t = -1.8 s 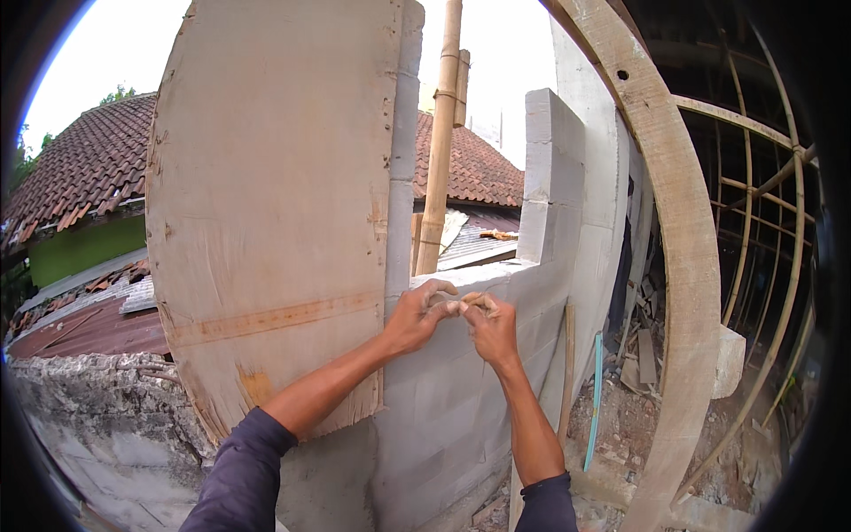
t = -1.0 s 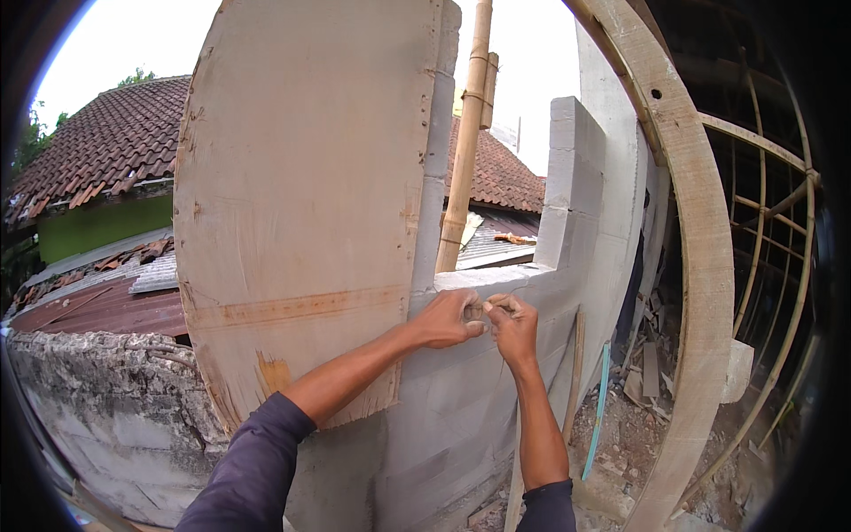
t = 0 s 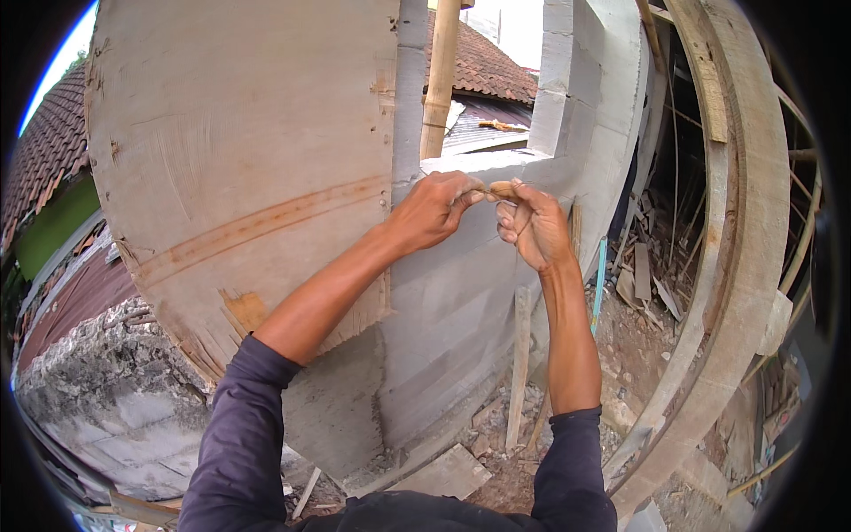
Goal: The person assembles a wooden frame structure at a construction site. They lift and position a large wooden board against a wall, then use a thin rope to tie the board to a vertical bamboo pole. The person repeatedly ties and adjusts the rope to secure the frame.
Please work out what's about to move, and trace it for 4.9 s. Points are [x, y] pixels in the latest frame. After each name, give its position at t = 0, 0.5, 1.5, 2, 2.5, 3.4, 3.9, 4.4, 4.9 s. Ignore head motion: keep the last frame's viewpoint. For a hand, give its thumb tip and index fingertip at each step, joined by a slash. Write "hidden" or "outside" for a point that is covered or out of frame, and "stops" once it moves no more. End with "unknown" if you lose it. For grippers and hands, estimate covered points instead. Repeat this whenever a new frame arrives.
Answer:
thin twisted tie wire: [487, 194] [488, 213] [485, 191] [482, 200] [483, 198] [483, 203] [482, 186] [478, 178] [517, 113]
left hand: [477, 195]/[480, 190] [474, 211]/[478, 207] [468, 196]/[476, 191] [466, 203]/[476, 197] [466, 200]/[475, 196] [468, 199]/[475, 196] [463, 191]/[473, 186] [448, 207]/[446, 182] [102, 222]/[127, 258]
right hand: [510, 186]/[495, 187] [487, 219]/[493, 219] [504, 198]/[491, 193] [496, 206]/[487, 207] [489, 208]/[498, 213] [483, 209]/[486, 214] [485, 198]/[479, 200] [501, 179]/[499, 197] [529, 112]/[547, 130]

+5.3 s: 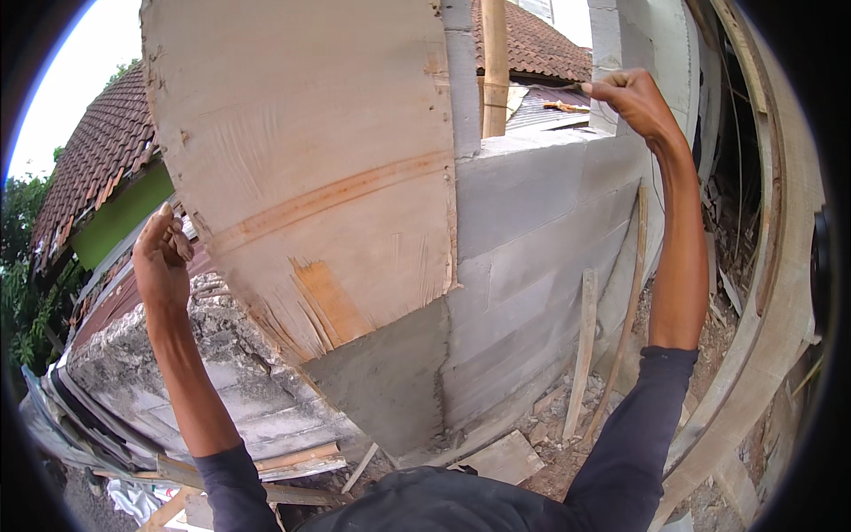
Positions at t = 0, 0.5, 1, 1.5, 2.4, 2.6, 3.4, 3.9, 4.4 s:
thin twisted tie wire: [572, 88] [523, 130] [354, 195] [221, 220] [198, 232] [212, 215] stops
left hand: [158, 206]/[170, 208] [147, 227]/[155, 217] [176, 226]/[186, 221] [162, 220]/[179, 218] [205, 223]/[204, 238] [199, 221]/[208, 227] [200, 218]/[211, 216] [200, 223]/[204, 221] [189, 222]/[187, 223]
right hand: [588, 89]/[604, 104] [586, 150]/[592, 172] [435, 210]/[424, 198] [231, 220]/[231, 223] [192, 253]/[202, 234] [219, 230]/[234, 213] [215, 207]/[242, 235] [222, 219]/[252, 233] [220, 223]/[253, 242]

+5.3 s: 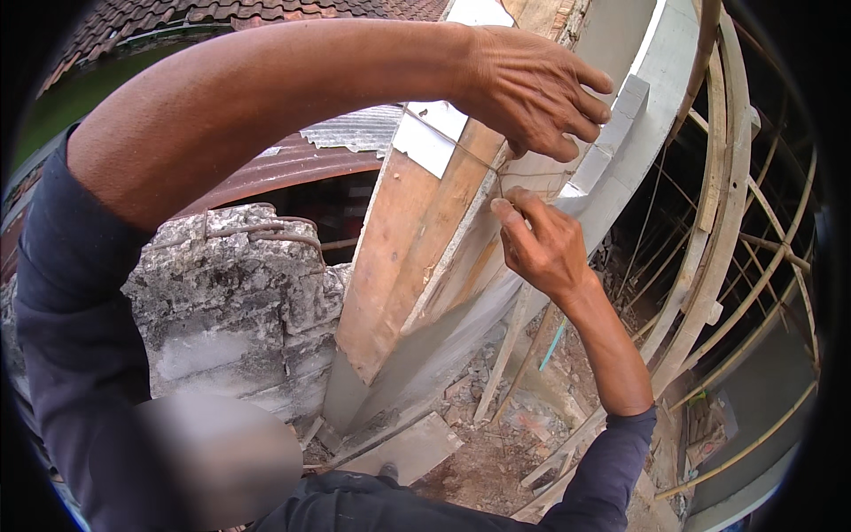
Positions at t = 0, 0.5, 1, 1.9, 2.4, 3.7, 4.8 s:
left hand: [512, 127]/[547, 130] [493, 236]/[466, 159] [489, 213]/[475, 153] [474, 234]/[478, 163] [420, 108]/[416, 104] [425, 120]/[425, 119] [419, 114]/[425, 111]
right hand: [511, 227]/[499, 203] [528, 185]/[522, 171] [502, 181]/[508, 184] [528, 203]/[511, 184] [495, 170]/[512, 188] [531, 194]/[521, 170] [512, 201]/[503, 172]

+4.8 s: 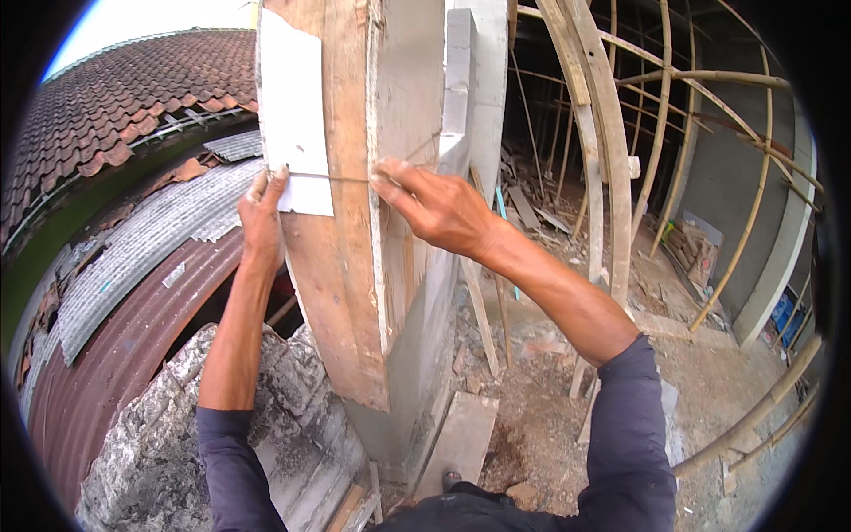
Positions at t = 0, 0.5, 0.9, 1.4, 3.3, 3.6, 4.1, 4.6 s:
left hand: [284, 169]/[287, 161] [290, 170]/[286, 166] [289, 166]/[287, 160] [283, 163]/[278, 150] [533, 329]/[543, 308] [457, 492]/[459, 479] [465, 489]/[457, 486] [477, 496]/[470, 492]
right hand: [403, 197]/[381, 179] [392, 190]/[399, 184] [390, 161]/[384, 182] [387, 215]/[396, 205] outside outside [603, 528]/[604, 528] [612, 522]/[613, 523]

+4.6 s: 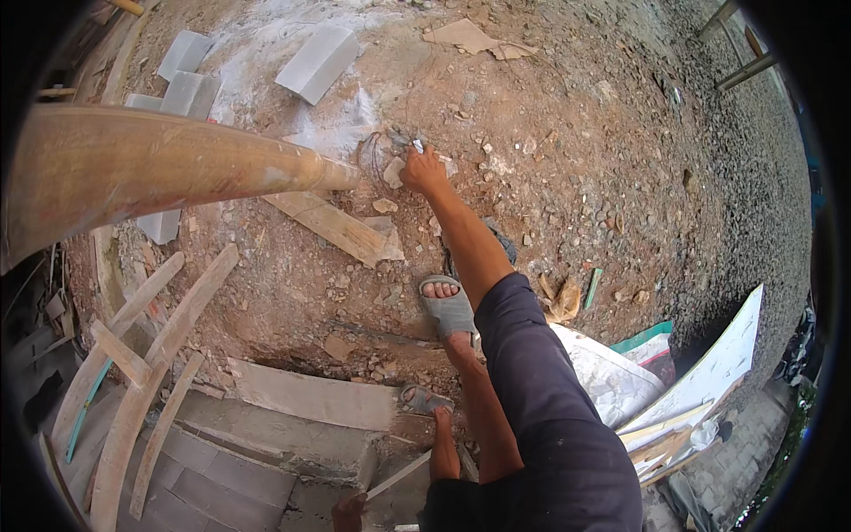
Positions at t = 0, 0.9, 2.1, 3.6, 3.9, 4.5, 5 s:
long thin tie wire: hidden hidden [441, 105] [620, 119] [746, 240] hidden hidden
left hand: [363, 501]/[359, 491] [402, 240]/[413, 245] [367, 314]/[381, 312] [374, 369]/[390, 365] outside/[390, 523] unknown
right hand: [410, 166]/[413, 155] [489, 363]/[485, 344] [437, 120]/[439, 111] [634, 116]/[619, 117] [793, 246]/[774, 203] unknown

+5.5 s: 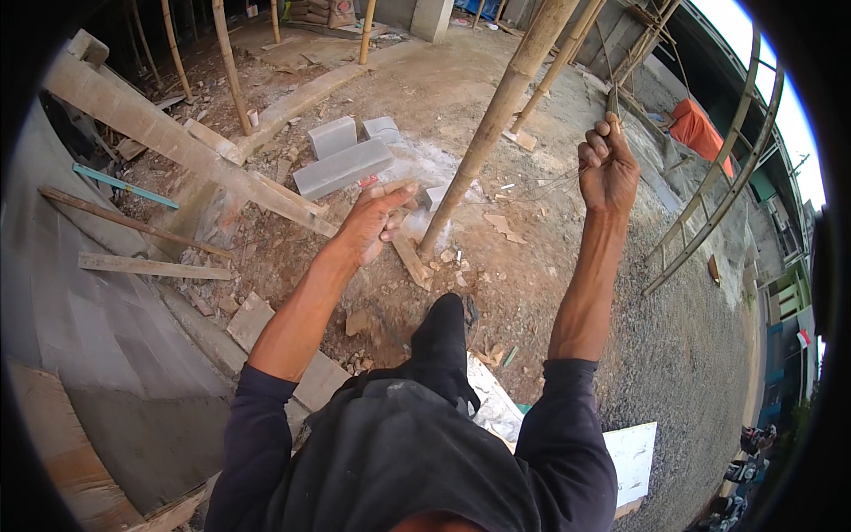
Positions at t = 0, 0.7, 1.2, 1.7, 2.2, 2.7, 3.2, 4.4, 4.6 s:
long thin tie wire: [610, 90] [453, 205] [379, 250] [412, 279] [439, 251] [607, 316] [396, 233] [346, 271] [344, 278]
left hand: [409, 186]/[417, 186] [436, 228]/[443, 228] [358, 229]/[365, 232] [386, 302]/[387, 304] [390, 232]/[393, 243] [252, 247]/[260, 248] [355, 208]/[361, 214] [268, 192]/[273, 196] [257, 193]/[263, 197]
right hand: [620, 132]/[610, 117] [512, 173]/[498, 167] [409, 250]/[390, 259] [427, 234]/[418, 232] [488, 252]/[476, 247] [597, 321]/[599, 317] [412, 248]/[419, 232] [358, 268]/[349, 270] [356, 280]/[350, 280]

